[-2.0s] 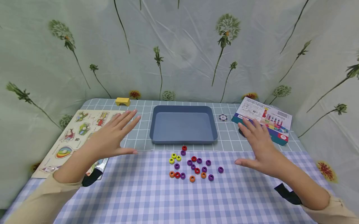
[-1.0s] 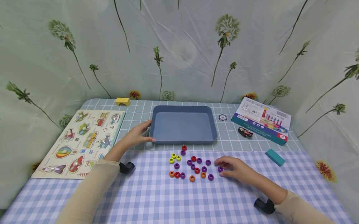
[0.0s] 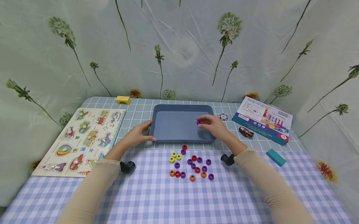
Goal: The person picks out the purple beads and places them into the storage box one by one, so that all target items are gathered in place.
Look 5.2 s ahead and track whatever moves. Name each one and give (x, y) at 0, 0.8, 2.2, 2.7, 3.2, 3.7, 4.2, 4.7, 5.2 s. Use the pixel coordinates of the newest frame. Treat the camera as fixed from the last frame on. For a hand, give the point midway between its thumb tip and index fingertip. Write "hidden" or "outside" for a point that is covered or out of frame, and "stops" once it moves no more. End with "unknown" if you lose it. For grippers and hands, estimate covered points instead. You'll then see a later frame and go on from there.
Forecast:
purple bead: (208, 162) (208, 162) (209, 156) (198, 125) (195, 128) stops
purple bead: (200, 159) (200, 159) (200, 159) (200, 159) (200, 159) (200, 159) (200, 159) (200, 158) (196, 127)
right hand: (196, 123) (192, 123) (206, 157) (197, 126) (193, 129) (193, 128) (197, 155) (197, 159) (194, 128)

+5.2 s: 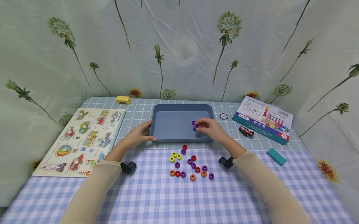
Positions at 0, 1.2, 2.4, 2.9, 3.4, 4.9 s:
purple bead: (196, 127) (203, 122) stops
purple bead: (183, 152) (183, 152) (186, 137) (189, 125) stops
purple bead: (190, 161) (190, 161) (190, 161) (190, 161) (190, 161) (192, 129)
right hand: (194, 128) (186, 143) (184, 139) (185, 125) (185, 126) (190, 130)

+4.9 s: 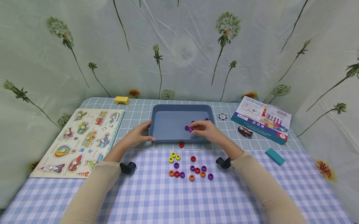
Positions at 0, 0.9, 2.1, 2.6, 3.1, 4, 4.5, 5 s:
purple bead: (204, 168) (204, 168) (204, 163) (199, 126) stops
purple bead: (210, 177) (210, 177) (210, 177) (210, 177) (210, 177) (210, 177) (211, 178) (207, 147)
right hand: (189, 131) (190, 125) (201, 164) (197, 126) (194, 125) (207, 159) (209, 181) (205, 149)

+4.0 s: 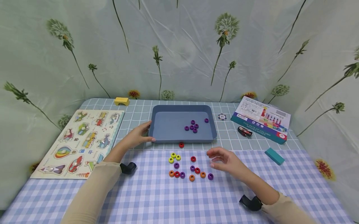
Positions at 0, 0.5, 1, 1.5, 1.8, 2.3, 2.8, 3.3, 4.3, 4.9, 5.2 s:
purple bead: (210, 177) (211, 178) (207, 147) (195, 128) (193, 130) stops
purple bead: (192, 168) (192, 168) (192, 168) (192, 168) (192, 168) (192, 168) (192, 168) (192, 168) (196, 128) stops
right hand: (207, 159) (209, 181) (205, 149) (192, 128) (189, 129) (189, 130) (190, 153) (189, 171) (193, 128) (192, 128) (188, 131)

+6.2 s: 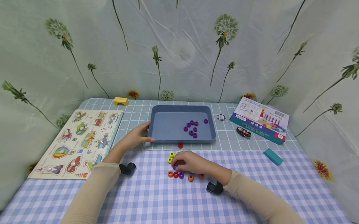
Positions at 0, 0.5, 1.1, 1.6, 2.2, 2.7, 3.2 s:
purple bead: (175, 166) (183, 132) (192, 128) (192, 128) (192, 129) (192, 129) hidden
purple bead: (181, 175) (181, 175) (181, 175) (181, 175) (181, 175) (182, 171) (191, 131)
right hand: (171, 169) (180, 134) (189, 128) (186, 136) (178, 175) (178, 172) (189, 131)

